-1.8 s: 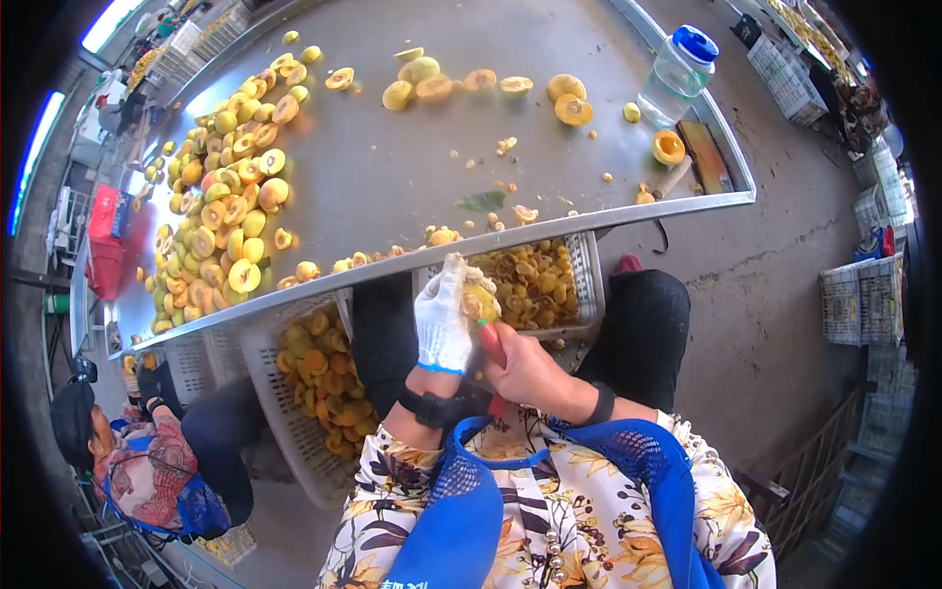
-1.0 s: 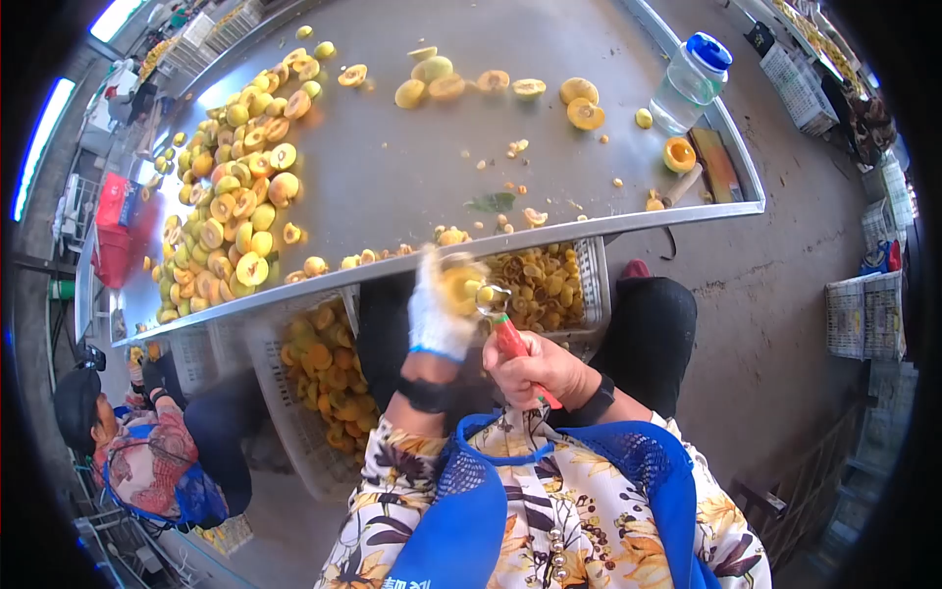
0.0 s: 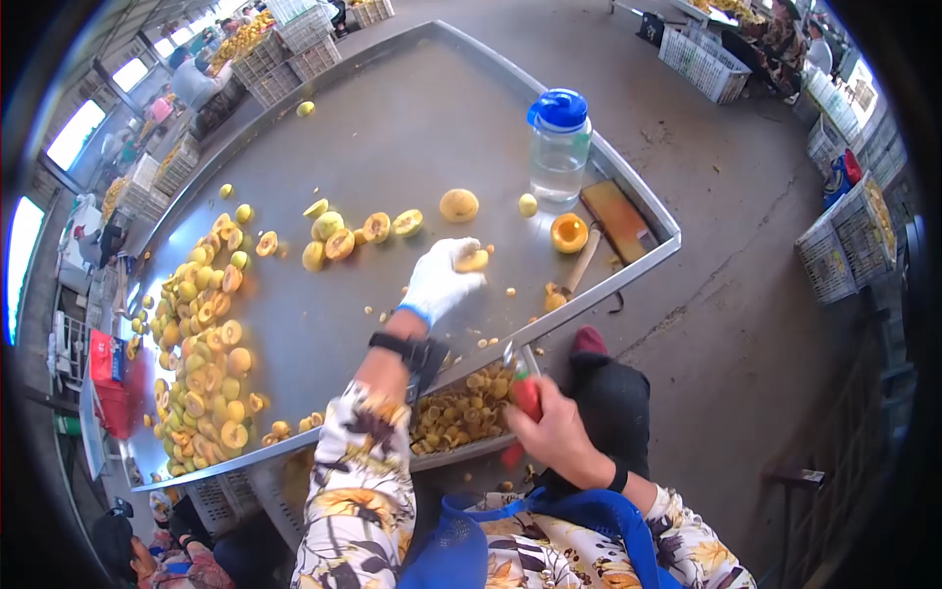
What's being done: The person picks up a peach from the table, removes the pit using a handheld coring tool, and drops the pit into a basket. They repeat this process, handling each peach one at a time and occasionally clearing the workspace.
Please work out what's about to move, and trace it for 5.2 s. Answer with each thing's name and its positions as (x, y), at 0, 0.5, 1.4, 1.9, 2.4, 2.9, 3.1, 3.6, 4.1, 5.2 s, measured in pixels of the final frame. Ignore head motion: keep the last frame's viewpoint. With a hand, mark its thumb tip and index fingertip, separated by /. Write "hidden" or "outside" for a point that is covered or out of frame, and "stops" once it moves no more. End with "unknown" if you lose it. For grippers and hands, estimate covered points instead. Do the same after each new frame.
red-handled coring tool: (524, 395) (435, 430) (421, 470) (418, 477) (415, 481) (412, 477) (411, 473) (430, 451) (453, 220) (429, 294)
yellow peach half: (471, 261) (412, 446) (399, 442) (397, 443) (400, 439) (401, 435) (392, 425) hidden hidden hidden
small yellow-green peach half: (316, 208) (316, 208) (316, 208) (316, 208) (316, 208) (316, 208) (316, 208) (316, 208) (316, 208) (335, 268)
round yellow-orange peach: (458, 206) (458, 206) (458, 206) (458, 206) (458, 206) (458, 206) (458, 206) (458, 206) (451, 205) (416, 309)
left hand: (479, 280)/(470, 244) (382, 419)/(414, 412) (363, 435)/(386, 425) (354, 425)/(384, 425) (369, 413)/(392, 420) (358, 403)/(396, 414) (342, 401)/(380, 404) (267, 470)/(254, 465) (306, 213)/(284, 197) (338, 280)/(334, 269)
right hand: (511, 409)/(522, 381) (418, 447)/(424, 423) (426, 483)/(435, 475) (419, 491)/(418, 483) (411, 500)/(405, 493) (408, 498)/(400, 490) (410, 496)/(403, 489) (436, 468)/(441, 453) (454, 229)/(453, 214) (416, 305)/(425, 278)

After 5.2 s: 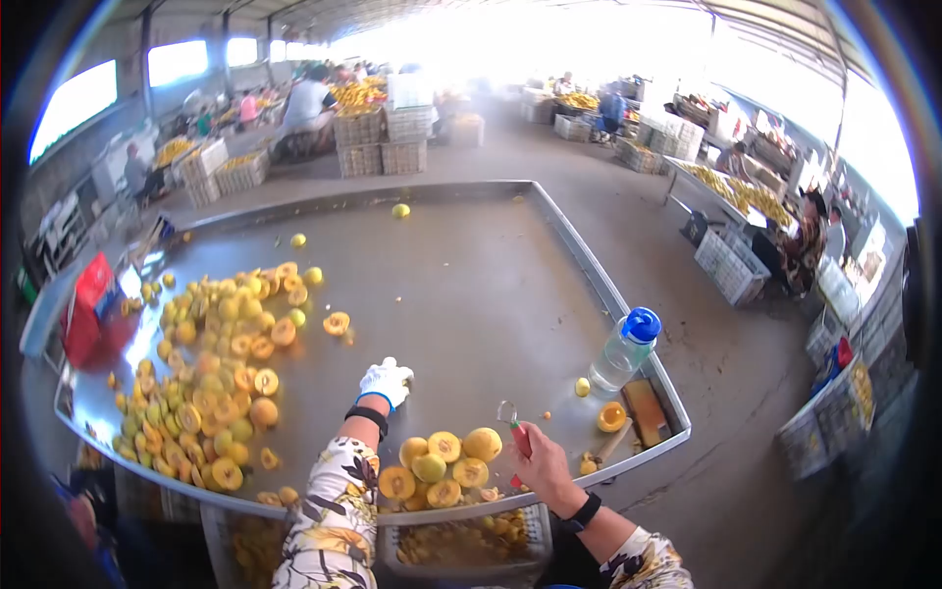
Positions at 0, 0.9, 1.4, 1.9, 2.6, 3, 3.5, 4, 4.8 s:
red-handled coring tool: (521, 440) (476, 541) (464, 556) (452, 569) (455, 562) (453, 575) (457, 581) (456, 587) (480, 555)
small yellow-green peach half: (403, 380) (451, 526) (436, 530) (441, 537) (442, 531) (447, 545) (445, 548) (419, 527) hidden
left hand: (410, 394)/(408, 382) (429, 526)/(450, 514) (415, 524)/(428, 512) (421, 530)/(430, 518) (424, 530)/(429, 513) (437, 528)/(446, 523) (438, 531)/(448, 531) (401, 515)/(405, 508) (422, 507)/(411, 471)
right hand: (509, 446)/(519, 427) (454, 553)/(468, 523) (458, 565)/(473, 558) (452, 579)/(463, 573) (454, 580)/(464, 567) outside/(457, 580) outside outside (465, 565)/(472, 545)

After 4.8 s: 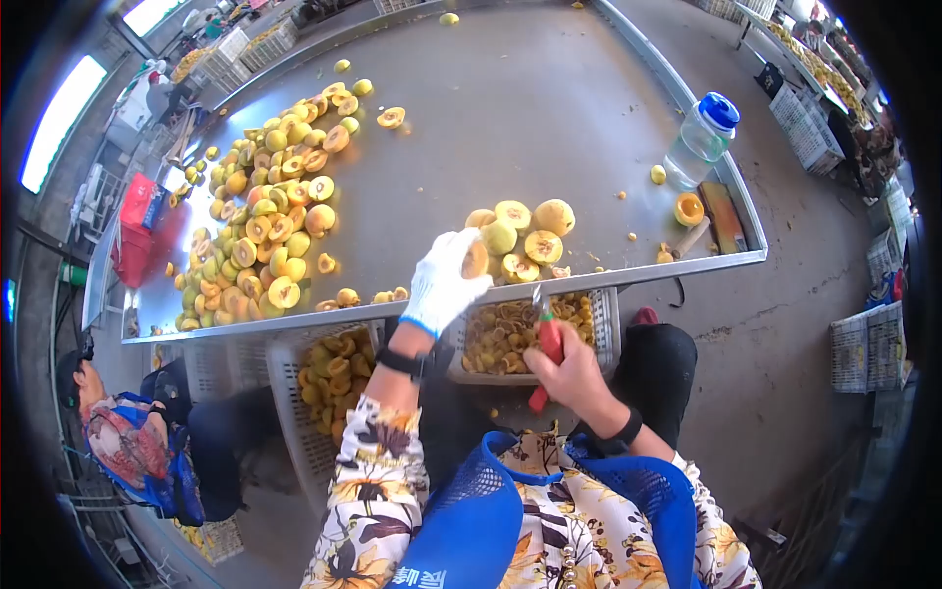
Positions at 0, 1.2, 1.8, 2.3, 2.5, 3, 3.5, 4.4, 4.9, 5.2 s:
red-handled coring tool: (549, 340) (500, 375) (520, 338) (499, 357) (493, 366) (501, 378) (500, 377) (508, 399) (548, 351) (573, 357)
large orange peach half: (473, 258) (488, 335) (490, 356) (464, 330) (474, 330) (483, 345) (491, 333) (451, 332) hidden hidden
left hand: (486, 278)/(474, 234) (464, 312)/(482, 305) (457, 287)/(508, 306) (426, 303)/(462, 297) (434, 304)/(470, 299) (468, 292)/(502, 323) (474, 300)/(488, 303) (420, 295)/(451, 309) (423, 292)/(402, 278) (537, 263)/(519, 233)
right hand: (532, 351)/(541, 328) (499, 393)/(512, 380) (494, 358)/(510, 334) (486, 370)/(504, 363) (485, 377)/(503, 371) (505, 397)/(512, 383) (492, 398)/(492, 391) (495, 430)/(481, 419) (541, 363)/(553, 361) (559, 365)/(568, 354)

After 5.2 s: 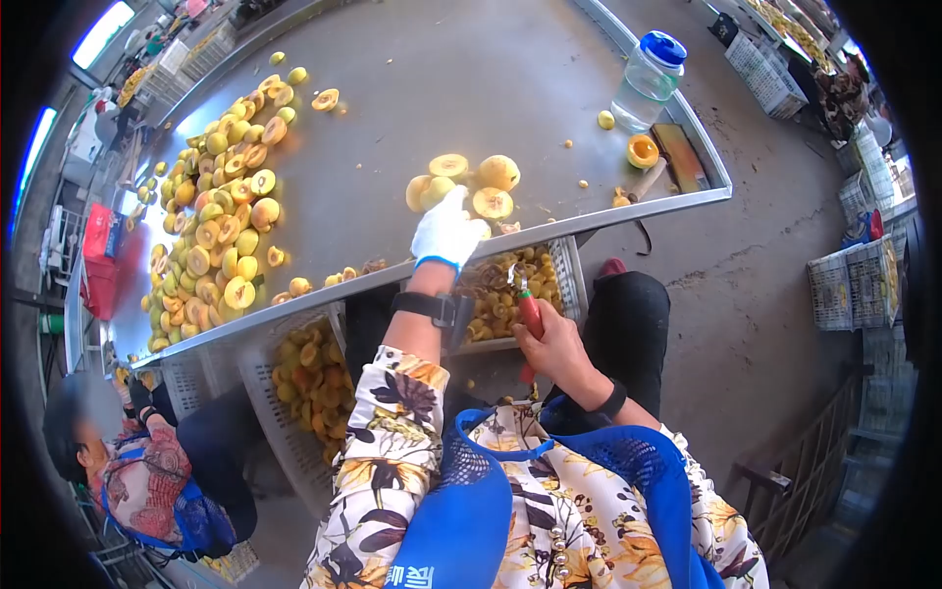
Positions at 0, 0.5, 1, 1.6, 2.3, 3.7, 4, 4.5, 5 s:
red-handled coring tool: (531, 315) (483, 277) (474, 325) (466, 340) (470, 346) (462, 350) (467, 342) (464, 354) (479, 343)
orange peach half: (478, 228) (453, 290) (453, 285) (445, 307) (460, 301) (444, 311) (444, 312) (454, 311) (416, 313)
left hand: (481, 221)/(460, 193) (424, 268)/(455, 260) (425, 275)/(436, 260) (427, 267)/(450, 282) (442, 268)/(464, 280) (427, 270)/(455, 287) (421, 272)/(452, 281) (436, 272)/(459, 292) (380, 270)/(424, 285)
right hand: (517, 325)/(526, 312) (463, 291)/(470, 269) (464, 337)/(482, 329) (474, 359)/(479, 344) (470, 365)/(476, 355) (466, 369)/(472, 356) (473, 360)/(477, 348) (458, 372)/(461, 364) (478, 354)/(485, 334)

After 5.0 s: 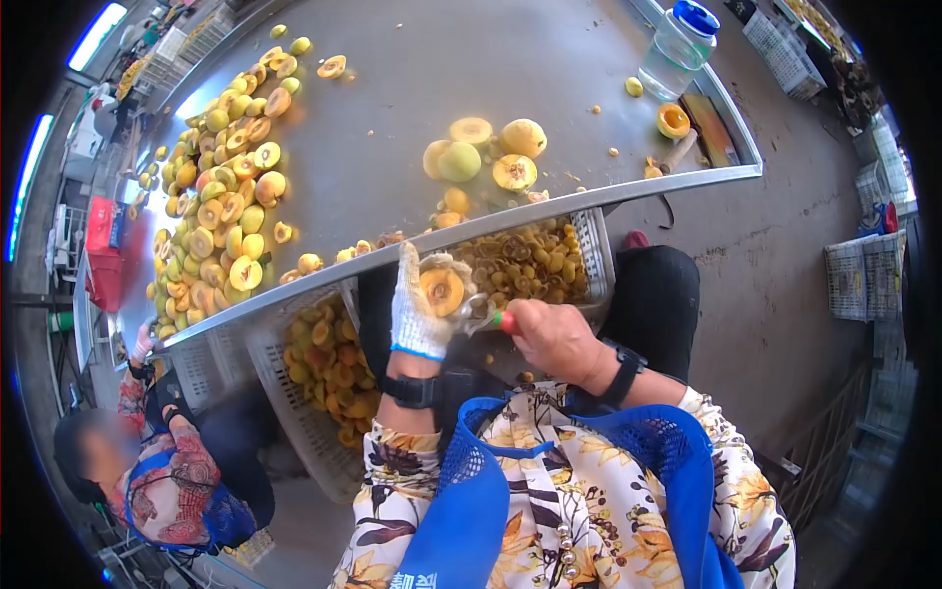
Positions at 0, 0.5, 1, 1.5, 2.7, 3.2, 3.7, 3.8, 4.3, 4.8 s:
red-handled coring tool: (509, 322) (512, 264) (487, 316) (495, 327) (499, 334) (517, 310) (536, 310) (546, 311) (516, 269) (500, 313)
orange peach half: (440, 290) (477, 272) (459, 278) (472, 293) (484, 286) (395, 301) hidden hidden hidden hidden
greenish peach half: (459, 161) (459, 161) (459, 161) (459, 161) (459, 161) (459, 161) (462, 156) (459, 151) (484, 279) (470, 272)
left hand: (399, 244)/(448, 259) (437, 259)/(468, 245) (411, 258)/(454, 249) (451, 244)/(484, 269) (464, 240)/(489, 264) (362, 267)/(383, 280) (475, 182)/(479, 153) (476, 170)/(476, 141) (454, 236)/(497, 241) (429, 250)/(466, 245)
right hand: (509, 334)/(516, 312) (487, 278)/(497, 276) (481, 330)/(495, 314) (501, 345)/(508, 330) (498, 365)/(492, 358) (506, 349)/(500, 337) (531, 327)/(541, 315) (539, 329)/(549, 316) (493, 287)/(502, 249) (493, 328)/(508, 313)

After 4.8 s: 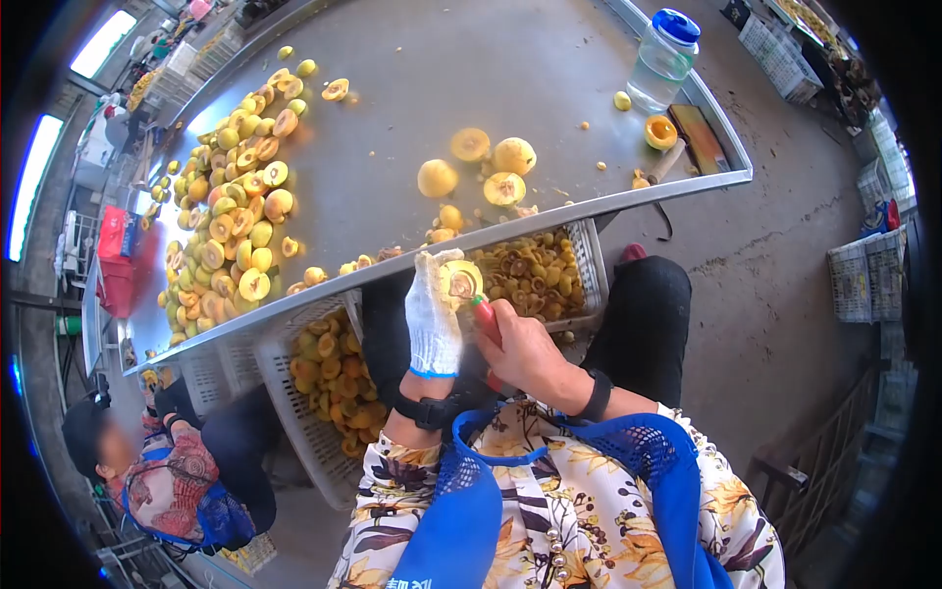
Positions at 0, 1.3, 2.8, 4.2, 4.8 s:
red-handled coring tool: (487, 321) (473, 295) (455, 334) (486, 360) (468, 352)
greenish peach half: (459, 283) (444, 290) (424, 304) (423, 336) (435, 318)
left hand: (419, 262)/(455, 257) (410, 274)/(436, 258) (393, 259)/(432, 275) (365, 299)/(418, 300) (392, 295)/(425, 289)
right hand: (481, 335)/(496, 321) (456, 303)/(470, 301) (461, 351)/(466, 339) (475, 378)/(486, 348) (461, 367)/(482, 356)

